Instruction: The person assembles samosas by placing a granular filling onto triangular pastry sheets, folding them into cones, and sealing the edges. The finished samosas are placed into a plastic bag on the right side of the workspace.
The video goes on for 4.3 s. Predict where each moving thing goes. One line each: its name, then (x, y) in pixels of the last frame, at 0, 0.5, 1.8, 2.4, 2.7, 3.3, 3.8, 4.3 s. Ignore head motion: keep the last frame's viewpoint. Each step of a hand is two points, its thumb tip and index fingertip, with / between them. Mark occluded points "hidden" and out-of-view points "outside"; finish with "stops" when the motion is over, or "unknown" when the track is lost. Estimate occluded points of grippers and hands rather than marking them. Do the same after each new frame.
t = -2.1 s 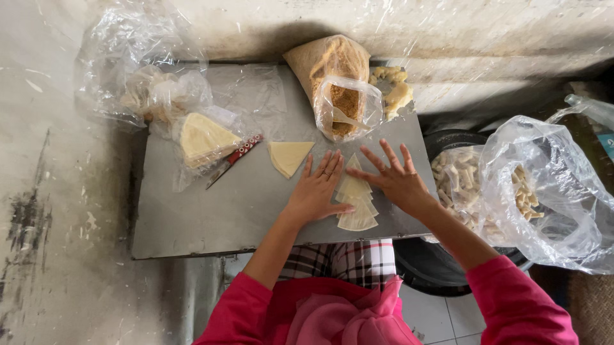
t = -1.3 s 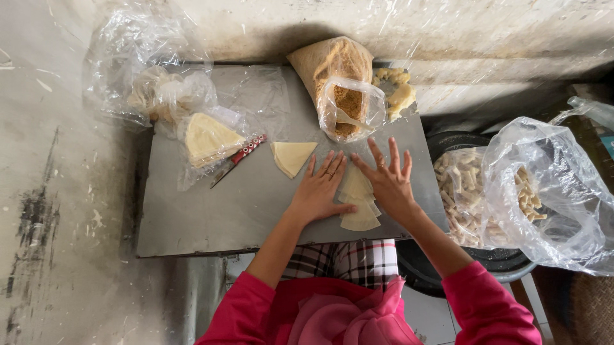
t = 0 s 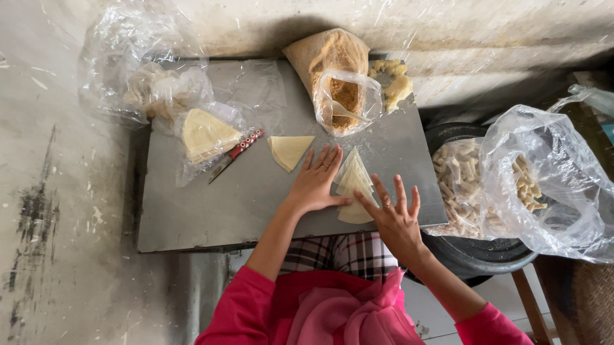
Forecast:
small translucent plastic spoon: (346, 113) (346, 113) (346, 113) (346, 113) (348, 115) (346, 123) (346, 121) (366, 121)
left hand: (350, 205)/(338, 149) (352, 206)/(338, 150) (351, 199)/(340, 149) (349, 202)/(341, 151) (347, 203)/(341, 152) (347, 204)/(343, 155) (346, 206)/(345, 157) (347, 185)/(347, 157)
right hand: (388, 213)/(357, 193) (403, 186)/(362, 174) (392, 223)/(358, 211) (370, 128)/(382, 113) (361, 128)/(360, 118) (363, 128)/(360, 123) (368, 125)/(362, 121) (392, 128)/(387, 125)

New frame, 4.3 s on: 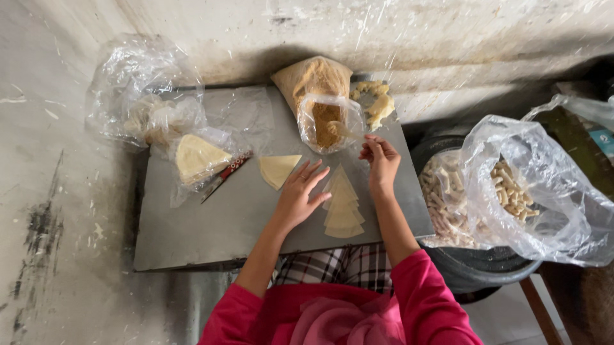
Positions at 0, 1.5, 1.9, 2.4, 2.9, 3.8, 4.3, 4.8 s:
small translucent plastic spoon: (349, 134) (366, 220) (367, 221) (370, 181) (333, 136) stops
left hand: (329, 195)/(327, 168) (336, 230)/(323, 223) (334, 231)/(326, 226) (337, 229)/(329, 222) (338, 231)/(337, 212) (340, 237)/(336, 227) (340, 222)/(335, 223) (340, 217)/(331, 214)
right hand: (371, 140)/(366, 137) (394, 230)/(391, 224) (395, 230)/(393, 224) (395, 190)/(391, 186) (358, 169)/(364, 156) (352, 233)/(353, 223) (351, 227)/(350, 220) (353, 222)/(355, 218)

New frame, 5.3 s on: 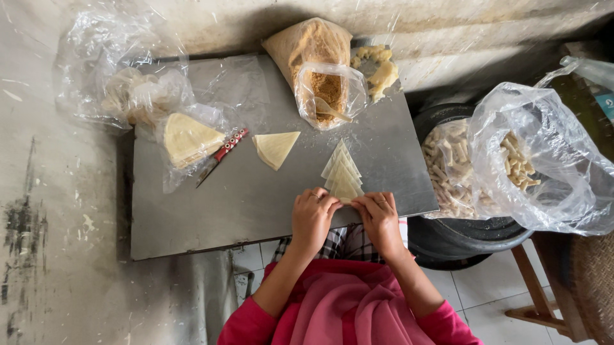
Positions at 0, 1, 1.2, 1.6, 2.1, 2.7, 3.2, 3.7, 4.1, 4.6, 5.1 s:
triangular pastry sheet: (345, 196) (340, 190) (342, 186) (350, 174) (345, 172) (362, 161) (367, 161) (367, 162) (389, 167) hidden hidden
triangular pastry sheet: (346, 185) (346, 185) (346, 185) (346, 185) (346, 185) (346, 185) (346, 185) (346, 185) (346, 185) (342, 200) (329, 215)
left hand: (340, 203)/(335, 202) (335, 191)/(326, 183) (334, 188)/(327, 178) (330, 198)/(328, 185) (326, 203)/(330, 187) (322, 203)/(323, 186) (328, 198)/(322, 188) (330, 198)/(322, 188) (330, 197)/(321, 192) (329, 195)/(322, 192) (324, 220)/(315, 208)
right hand: (356, 204)/(356, 199) (359, 199)/(348, 186) (367, 213)/(346, 188) (367, 179)/(351, 158) (353, 175)/(354, 167) (373, 163)/(370, 160) (377, 168)/(376, 162) (379, 168)/(377, 163) (398, 178)/(398, 174) (464, 169)/(483, 164) (341, 216)/(352, 210)

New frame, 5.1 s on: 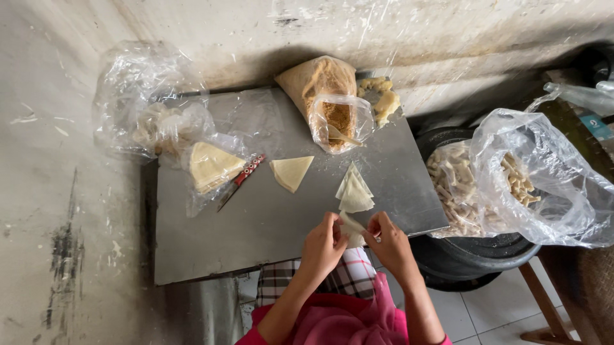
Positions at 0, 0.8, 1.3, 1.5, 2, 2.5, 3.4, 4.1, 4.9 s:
small translucent plastic spoon: (343, 137) (343, 137) (342, 138) (342, 143) (346, 141) (349, 188) (343, 209) (345, 141) (345, 141)
triangular pastry sheet: (352, 231) (327, 195) (327, 203) (327, 203) (327, 203) (325, 204) (327, 204) (326, 201) (325, 199)
left hand: (347, 237)/(338, 225) (317, 198)/(310, 190) (319, 214)/(310, 201) (318, 213)/(310, 203) (319, 213)/(311, 203) (314, 213)/(308, 202) (315, 216)/(308, 201) (320, 217)/(309, 200) (318, 216)/(317, 210)
right hand: (362, 232)/(372, 226) (340, 198)/(343, 192) (348, 144)/(352, 132) (349, 146)/(349, 139) (360, 145)/(355, 140) (369, 191)/(361, 186) (363, 218)/(358, 210) (344, 187)/(345, 183) (331, 210)/(331, 202)

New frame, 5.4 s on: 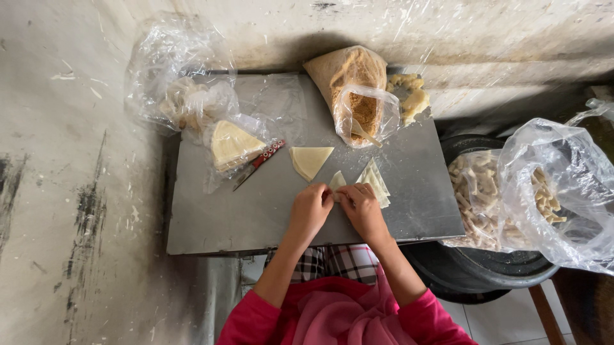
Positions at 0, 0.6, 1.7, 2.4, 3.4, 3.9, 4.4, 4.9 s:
triangular pastry sheet: (338, 188) (337, 188) (337, 193) (343, 185) outside hidden hidden hidden
triangular pastry sheet: (374, 187) (374, 187) (374, 187) (374, 187) (374, 187) (373, 196) (362, 194) (368, 195)
left hand: (331, 196)/(327, 195) (331, 203)/(332, 199) (331, 199)/(327, 198) (337, 179)/(335, 170) (359, 210)/(355, 200) (359, 203)/(346, 194) (356, 200)/(346, 188) (354, 192)/(351, 181)
right hand: (343, 196)/(340, 190) (342, 202)/(342, 195) (342, 199)/(341, 195) (358, 209)/(345, 182) (606, 235)/outside (402, 187)/(404, 182) (388, 184)/(392, 178) (372, 209)/(379, 207)

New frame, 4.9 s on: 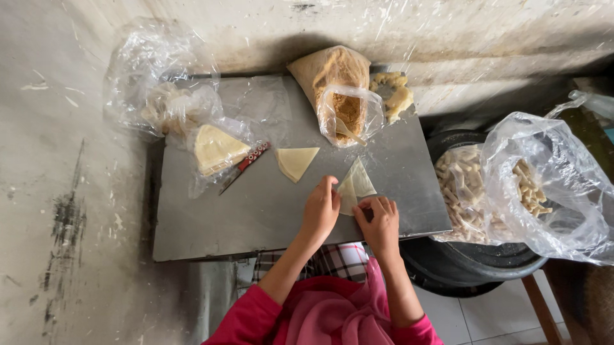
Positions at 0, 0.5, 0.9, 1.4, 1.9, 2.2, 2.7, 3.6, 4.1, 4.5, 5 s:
small translucent plastic spoon: (349, 133) (349, 133) (349, 133) (349, 133) (349, 133) (350, 132) (349, 138) (375, 190) (374, 193) (360, 123) (349, 132)
triangular pastry sheet: (348, 196) (367, 182) (361, 188) stops
left hand: (337, 193)/(334, 183) (371, 169)/(361, 152) (352, 191)/(349, 173) (349, 195)/(343, 176) (343, 186)/(331, 182) (345, 188)/(337, 187) (348, 188)/(339, 185) (344, 194)/(339, 180) stops
right hand: (355, 209)/(363, 207) (381, 186)/(385, 176) (367, 198)/(383, 179) (366, 206)/(379, 185) (367, 151)/(380, 141) (363, 142)/(363, 135) (363, 144)/(361, 138) (398, 198)/(392, 192) (394, 204)/(393, 197) (377, 141)/(378, 134) (373, 186)/(378, 184)

